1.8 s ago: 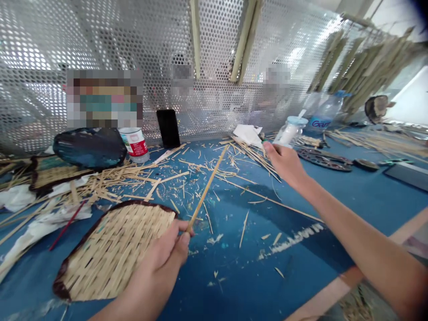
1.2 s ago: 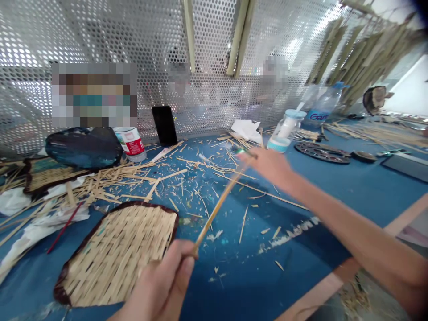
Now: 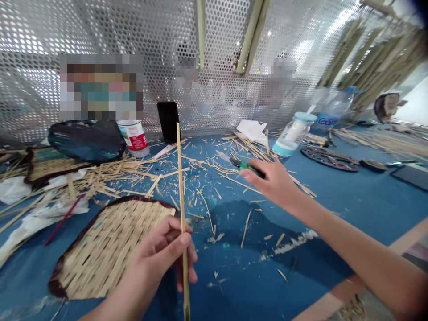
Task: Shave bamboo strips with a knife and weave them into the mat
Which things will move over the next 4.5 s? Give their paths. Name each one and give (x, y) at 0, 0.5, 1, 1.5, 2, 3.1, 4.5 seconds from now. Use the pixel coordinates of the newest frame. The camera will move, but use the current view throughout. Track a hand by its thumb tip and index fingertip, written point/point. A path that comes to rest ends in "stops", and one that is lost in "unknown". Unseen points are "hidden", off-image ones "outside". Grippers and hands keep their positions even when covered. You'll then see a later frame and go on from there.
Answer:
long thin bamboo strip: (183, 214) (191, 214) (194, 216) (209, 223) (186, 215) (202, 204) (214, 217)
green utility knife: (246, 166) (223, 203) (222, 216) (282, 147) (218, 212) (287, 134) (297, 139)
left hand: (189, 231)/(187, 237) (193, 237)/(186, 254) (191, 233)/(185, 250) (196, 253)/(189, 273) (187, 227)/(182, 244) (188, 245)/(184, 263) (193, 258)/(189, 277)
right hand: (238, 174)/(254, 180) (221, 198)/(237, 197) (214, 229)/(235, 220) (268, 140)/(275, 157) (211, 226)/(230, 218) (282, 130)/(281, 148) (280, 134)/(280, 155)

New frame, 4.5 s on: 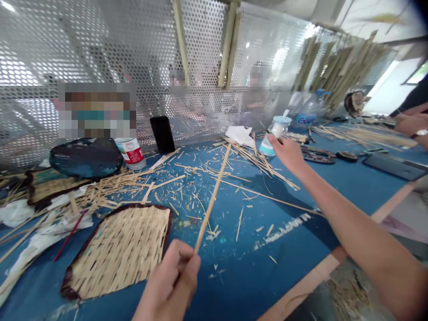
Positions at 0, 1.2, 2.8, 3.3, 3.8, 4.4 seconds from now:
long thin bamboo strip: (208, 214) (237, 188) (244, 203) (244, 208) (247, 205) (255, 223)
green utility knife: (274, 139) (246, 171) stops
woven bamboo mat with dark rim: (119, 250) (119, 250) (129, 264) (126, 270) (124, 259) (128, 262)
left hand: (193, 250)/(191, 268) (151, 240)/(167, 235) (180, 232)/(171, 234) (177, 235)/(166, 238) stops
right hand: (259, 136)/(263, 154) (203, 201)/(187, 198) (204, 225)/(188, 226) (205, 224)/(186, 228) (201, 229)/(188, 229) (199, 238)/(187, 236)

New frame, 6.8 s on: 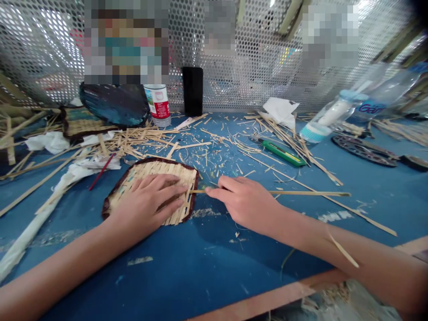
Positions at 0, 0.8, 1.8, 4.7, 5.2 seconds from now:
long thin bamboo strip: (271, 192) (233, 141) (232, 108) (211, 153) (223, 116)
woven bamboo mat with dark rim: (152, 189) (177, 126) outside (66, 67) (187, 42)
left hand: (182, 199)/(187, 189) (132, 194)/(166, 175) (209, 60)/(197, 66) unknown
right hand: (223, 195)/(207, 193) (245, 149)/(232, 142) (239, 113)/(231, 114) (195, 157)/(193, 174) (217, 115)/(219, 135)

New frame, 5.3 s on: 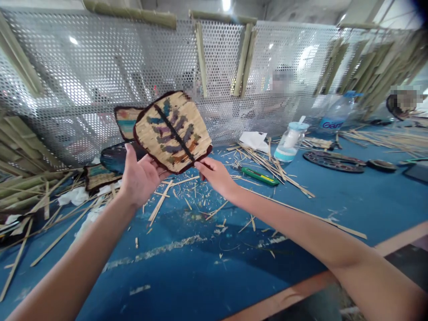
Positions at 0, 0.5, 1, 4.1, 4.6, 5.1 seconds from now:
long thin bamboo strip: (198, 165) (190, 178) (211, 204) (229, 192) stops
woven bamboo mat with dark rim: (173, 132) (157, 201) (184, 227) (187, 226) stops
left hand: (140, 144)/(169, 147) (144, 160)/(146, 164) (188, 224)/(185, 199) (190, 212)/(191, 219) (193, 208)/(193, 213) (196, 204)/(196, 211)
right hand: (194, 163)/(198, 173) (206, 176)/(189, 177) (218, 203)/(211, 204) (205, 206)/(202, 212) (204, 207)/(202, 210) (207, 205)/(206, 209)

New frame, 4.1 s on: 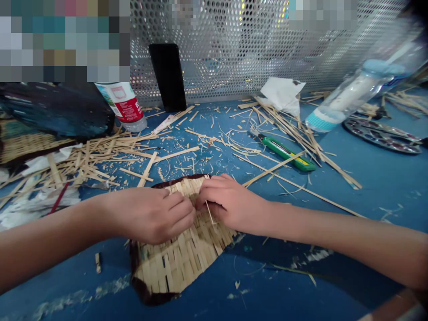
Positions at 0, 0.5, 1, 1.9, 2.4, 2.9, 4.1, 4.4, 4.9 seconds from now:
long thin bamboo strip: (249, 183) (251, 183) (255, 182) (282, 178) (293, 194) (243, 162) (275, 178) (276, 180) (259, 169)
woven bamboo mat with dark rim: (179, 239) (182, 239) (183, 240) (188, 238) (189, 232) (190, 180) (184, 196) (183, 194) (170, 181)
left hand: (184, 219)/(186, 221) (188, 208)/(188, 214) (194, 201)/(195, 212) (201, 211)/(206, 204) (181, 205)/(180, 191) (161, 186)/(164, 175) (139, 205)/(144, 181) (135, 192)/(141, 170) (113, 173)/(120, 154)
right hand: (208, 202)/(203, 211) (208, 207)/(204, 211) (211, 202)/(211, 209) (219, 200)/(214, 201) (224, 202)/(217, 200) (246, 165)/(240, 157) (261, 185)/(224, 180) (262, 189)/(233, 171) (265, 173)/(276, 180)

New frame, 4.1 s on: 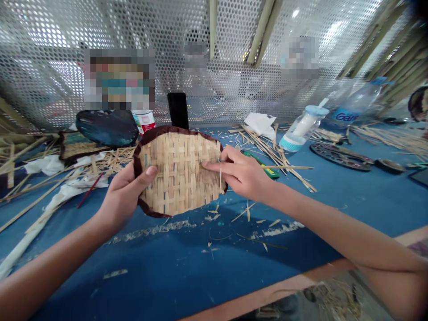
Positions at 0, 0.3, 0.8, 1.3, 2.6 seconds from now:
long thin bamboo strip: (231, 167) (226, 164) (222, 161) (222, 165) (233, 134)
woven bamboo mat with dark rim: (179, 171) (178, 169) (173, 163) (173, 166) (204, 70)
left hand: (157, 168)/(159, 162) (156, 163)/(158, 158) (146, 156)/(149, 149) (146, 158)/(150, 150) (143, 148)/(151, 151)
right hand: (223, 170)/(203, 168) (219, 168)/(205, 159) (223, 162)/(233, 169) (223, 166)/(239, 172) (230, 138)/(231, 142)

